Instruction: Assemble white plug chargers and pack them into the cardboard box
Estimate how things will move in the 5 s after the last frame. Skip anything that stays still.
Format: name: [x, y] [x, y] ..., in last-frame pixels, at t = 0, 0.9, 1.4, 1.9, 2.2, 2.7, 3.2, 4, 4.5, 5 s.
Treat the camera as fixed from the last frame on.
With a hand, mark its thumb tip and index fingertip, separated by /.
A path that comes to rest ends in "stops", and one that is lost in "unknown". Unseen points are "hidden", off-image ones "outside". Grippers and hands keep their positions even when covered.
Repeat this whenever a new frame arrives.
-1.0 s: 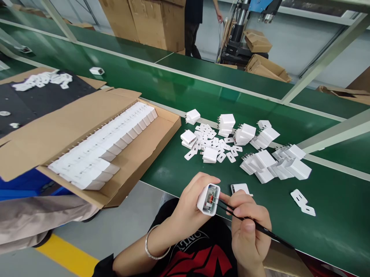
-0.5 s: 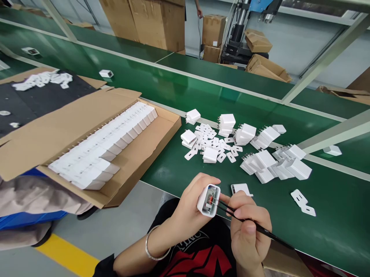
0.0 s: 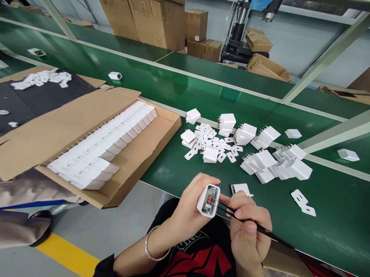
black tweezers: [257, 226] [257, 226] [261, 220] [303, 215] [279, 200] [271, 197] stops
white plug charger: [209, 200] [209, 200] [210, 203] [208, 190] [205, 188] [216, 195] [227, 208] [209, 192] stops
white slotted charger cover: [299, 197] [299, 197] [299, 197] [299, 197] [299, 197] [315, 208] [246, 213] [215, 199] stops
left hand: [212, 202]/[220, 185] [211, 202]/[219, 186] [211, 197]/[221, 184] [210, 188]/[215, 171] [210, 191]/[207, 180] [222, 198]/[221, 191] [216, 200]/[231, 202] [203, 187]/[214, 186] [203, 185]/[213, 189] [205, 187]/[212, 192]
right hand: [250, 221]/[236, 216] [250, 221]/[235, 216] [255, 213]/[239, 211] [291, 200]/[279, 197] [291, 207]/[284, 194] [301, 202]/[300, 201] [229, 211]/[229, 202] [210, 193]/[208, 184] [211, 191]/[207, 185] [206, 193]/[205, 185]

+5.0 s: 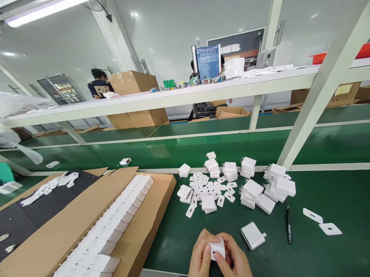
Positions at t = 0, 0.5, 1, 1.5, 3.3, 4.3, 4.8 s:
white plug charger: [125, 162] [125, 162] [125, 162] [125, 162] [125, 162] [156, 190] [159, 227]
left hand: [209, 242]/[221, 245] [209, 243]/[222, 240] [208, 246]/[221, 246] [197, 237]/[213, 228] [183, 160]/[181, 156] [195, 176]/[190, 178] [195, 229]/[196, 213]
right hand: [215, 250]/[213, 240] [221, 243]/[217, 240] unknown

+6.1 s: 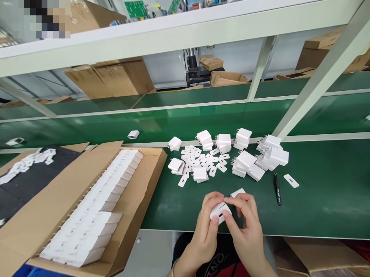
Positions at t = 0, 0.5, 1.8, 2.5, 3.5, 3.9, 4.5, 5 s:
white plug charger: [220, 212] [222, 212] [220, 214] [221, 209] [161, 196] [117, 202] hidden hidden
white slotted charger cover: [221, 215] [223, 218] [222, 223] [222, 219] [157, 203] hidden hidden hidden
left hand: [213, 214]/[224, 200] [217, 216]/[227, 202] [218, 219]/[229, 213] [212, 211]/[220, 203] [160, 197]/[158, 187] [122, 200]/[122, 195] [131, 187]/[126, 181] [180, 145]/[174, 136]
right hand: [228, 207]/[225, 201] [228, 208]/[221, 199] [225, 214]/[220, 202] [225, 210]/[221, 198] [254, 200]/[250, 186] unknown

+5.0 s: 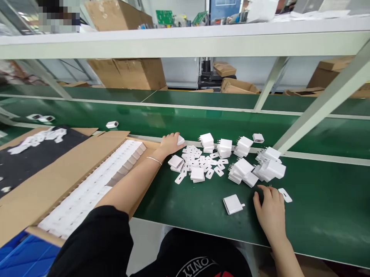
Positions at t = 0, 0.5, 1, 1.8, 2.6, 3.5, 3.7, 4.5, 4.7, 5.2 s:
white plug charger: [180, 140] [177, 145] [204, 198] [214, 212] [209, 208] [209, 212] [208, 212] [207, 211] stops
white slotted charger cover: [285, 195] [288, 197] [279, 205] [210, 217] [205, 215] [205, 213] stops
left hand: [183, 144]/[178, 135] [172, 143]/[176, 142] [196, 206]/[212, 192] [215, 215]/[223, 204] [206, 212]/[218, 204] [204, 206]/[215, 203] [206, 209]/[216, 204] [203, 204]/[215, 205] [204, 204]/[214, 204] [213, 217]/[214, 199]
right hand: [257, 192]/[258, 186] [288, 196]/[288, 197] [288, 208]/[288, 204] [220, 210]/[217, 203] [214, 211]/[212, 196] [223, 201]/[209, 200] [217, 202]/[208, 203] [211, 204]/[207, 202] [211, 205]/[208, 202] [213, 203]/[208, 201]

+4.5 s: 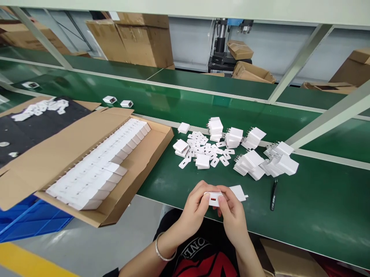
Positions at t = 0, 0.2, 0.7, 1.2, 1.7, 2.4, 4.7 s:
white plug charger: [214, 199] [213, 198] [214, 196] [214, 198] [215, 198] [209, 204] [177, 176]
left hand: [210, 192]/[220, 194] [210, 192]/[220, 193] [218, 205]/[220, 188] [205, 191]/[221, 190] [217, 201]/[219, 191] [216, 206]/[203, 204] [175, 185]/[192, 167]
right hand: [218, 193]/[212, 190] [217, 194]/[213, 190] [220, 192]/[213, 189] [220, 193]/[214, 190] [221, 194]/[215, 189] [214, 202]/[212, 200] [356, 176]/[339, 188]

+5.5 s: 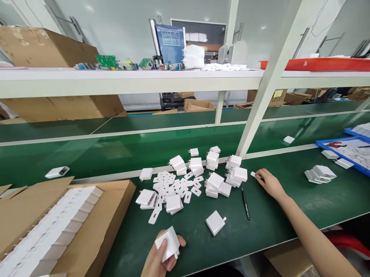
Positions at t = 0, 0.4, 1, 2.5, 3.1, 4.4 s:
white plug charger: [168, 243] [187, 232] [189, 234] [184, 244] [186, 243] [181, 243]
white slotted charger cover: [254, 175] [270, 187] [273, 192] [185, 251] [187, 247] [182, 246]
left hand: [168, 233]/[175, 236] [189, 229]/[194, 227] [174, 223]/[195, 227] [176, 245]/[189, 230] [176, 244]/[191, 229] [170, 240]/[186, 233]
right hand: [253, 175]/[255, 177] [270, 184]/[269, 179] [273, 196]/[274, 193] [189, 241]/[185, 231] [191, 233]/[187, 231] [185, 236]/[182, 233]

